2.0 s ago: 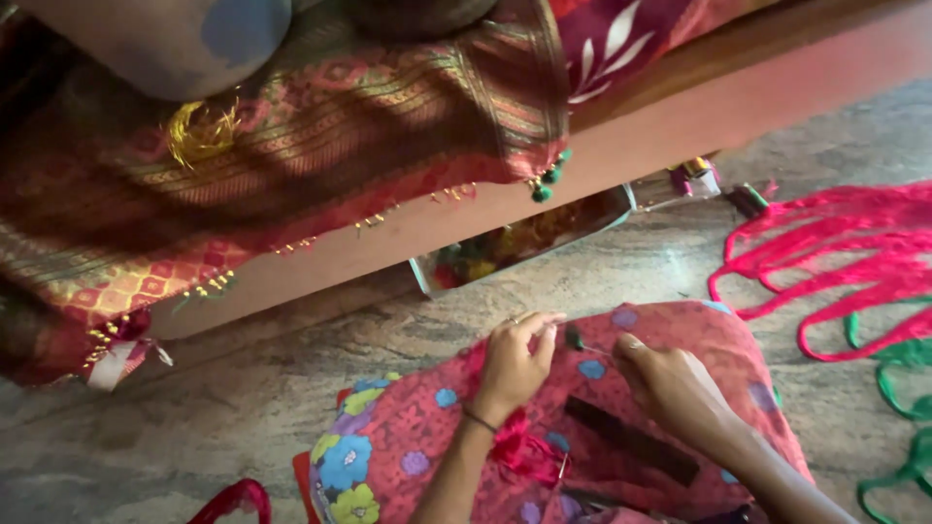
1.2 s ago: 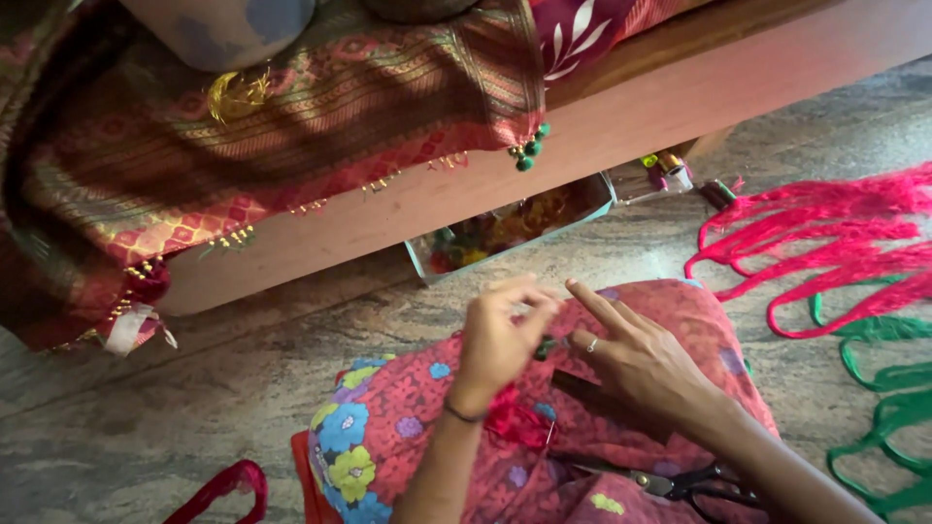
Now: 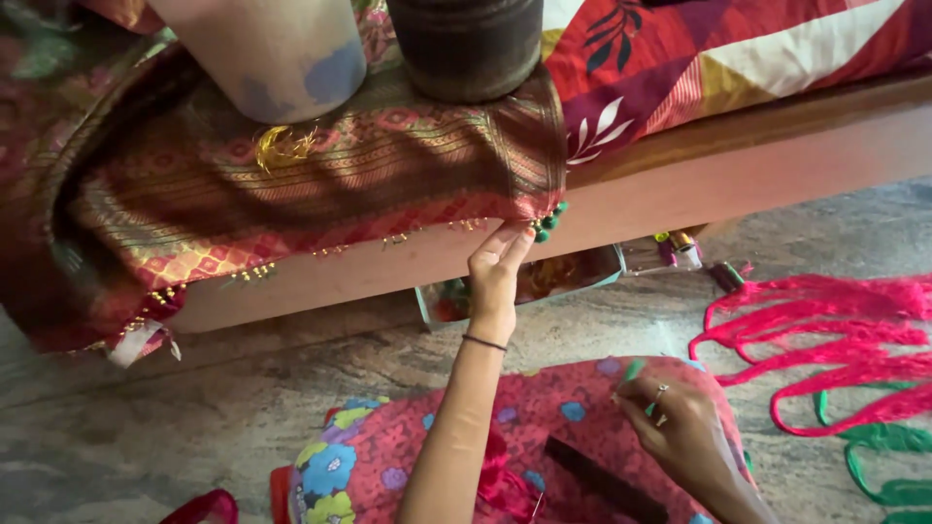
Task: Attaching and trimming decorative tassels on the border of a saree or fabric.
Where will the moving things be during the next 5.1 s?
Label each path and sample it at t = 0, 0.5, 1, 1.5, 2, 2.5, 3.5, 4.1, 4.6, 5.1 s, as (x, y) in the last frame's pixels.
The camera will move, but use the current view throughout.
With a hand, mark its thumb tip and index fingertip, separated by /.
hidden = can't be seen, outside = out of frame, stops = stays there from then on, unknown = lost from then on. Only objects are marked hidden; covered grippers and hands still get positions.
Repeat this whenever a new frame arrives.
green thread bundle with needle: (635, 373) (621, 401) (589, 369) (554, 333) (516, 295) (526, 293) (533, 300) (524, 277) hidden hidden
left hand: (528, 233)/(531, 224) (514, 238)/(519, 236) (524, 238)/(507, 221) (508, 243)/(507, 245) (505, 254)/(500, 255) (508, 264)/(505, 266) (524, 234)/(516, 232) (513, 249)/(504, 246) (511, 255)/(507, 256) (510, 258)/(505, 259)
right hand: (623, 405)/(621, 394) (599, 402)/(597, 385) (550, 341)/(548, 328) (572, 332)/(567, 311) (525, 267)/(521, 258) (517, 258)/(511, 251) (545, 272)/(544, 266) (525, 255)/(522, 247) (517, 253)/(515, 248) (518, 254)/(516, 250)

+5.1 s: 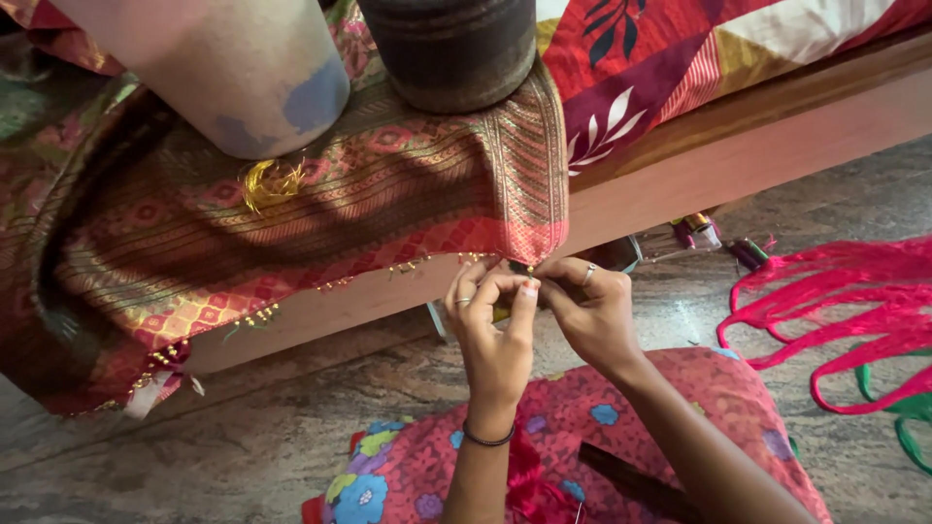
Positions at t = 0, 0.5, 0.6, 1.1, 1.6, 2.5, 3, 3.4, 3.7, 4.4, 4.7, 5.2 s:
green thread bundle with needle: hidden hidden hidden (562, 351) (562, 352) (555, 339) (549, 333) (539, 265) (541, 248) (542, 229) (556, 271) (553, 362)
left hand: (532, 287)/(526, 287) (534, 285)/(529, 286) (536, 286)/(532, 286) (534, 292)/(528, 300) (571, 294)/(583, 262) (543, 289)/(568, 279) (535, 280)/(558, 279) (538, 280)/(561, 288) (535, 281)/(561, 288) (540, 284)/(557, 279) (537, 292)/(548, 271) (521, 299)/(501, 294)
right hand: (539, 279)/(537, 274) (541, 278)/(539, 272) (543, 279)/(539, 274) (549, 291)/(535, 280) (593, 277)/(593, 269) (558, 248)/(558, 231) (545, 252)/(546, 239) (560, 171)/(556, 162) (569, 121)/(567, 111) (586, 71)/(589, 63) (663, 188)/(667, 172) (632, 429)/(623, 430)

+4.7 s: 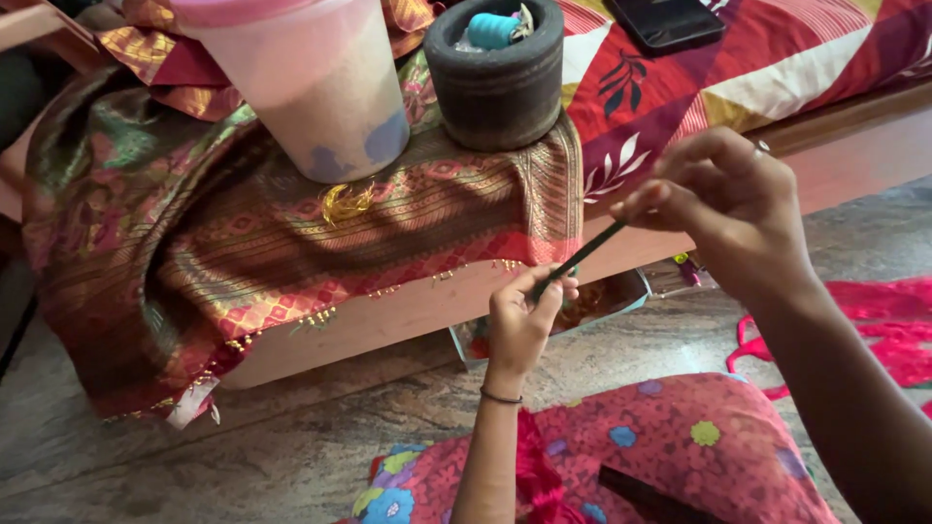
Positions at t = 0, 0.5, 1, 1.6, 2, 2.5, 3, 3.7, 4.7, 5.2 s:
green thread bundle with needle: (577, 258) (574, 333) (554, 327) (552, 299) (546, 281) (577, 309) (570, 313) (595, 292) (558, 297) (571, 291)
left hand: (558, 282)/(567, 267) (546, 287)/(530, 282) (543, 286)/(530, 290) (538, 288)/(531, 305) (532, 279)/(545, 282) (549, 273)/(576, 275) (543, 282)/(548, 277) (539, 274)/(577, 272) (551, 287)/(571, 289) (552, 293)/(543, 280)
right hand: (657, 185)/(660, 174) (638, 380)/(631, 380) (570, 393)/(566, 384) (547, 273)/(538, 286) (563, 284)/(546, 299) (588, 290)/(558, 310) (597, 367)/(583, 373) (635, 329)/(617, 342) (598, 305)/(588, 292) (576, 277)/(562, 286)

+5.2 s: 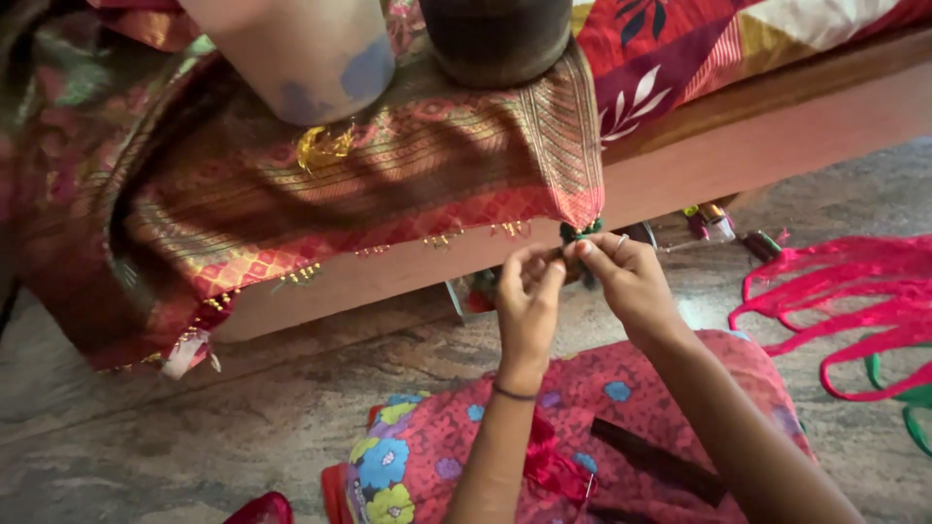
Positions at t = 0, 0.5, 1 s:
green thread bundle with needle: (577, 262) (587, 281) (566, 262)
dark brown comb: (658, 461) (658, 461) (680, 315)
left hand: (556, 263)/(547, 249) (576, 243)/(596, 241) (561, 239)/(581, 238)
right hand: (582, 247)/(568, 256) (596, 294)/(599, 260) (700, 340)/(694, 338)

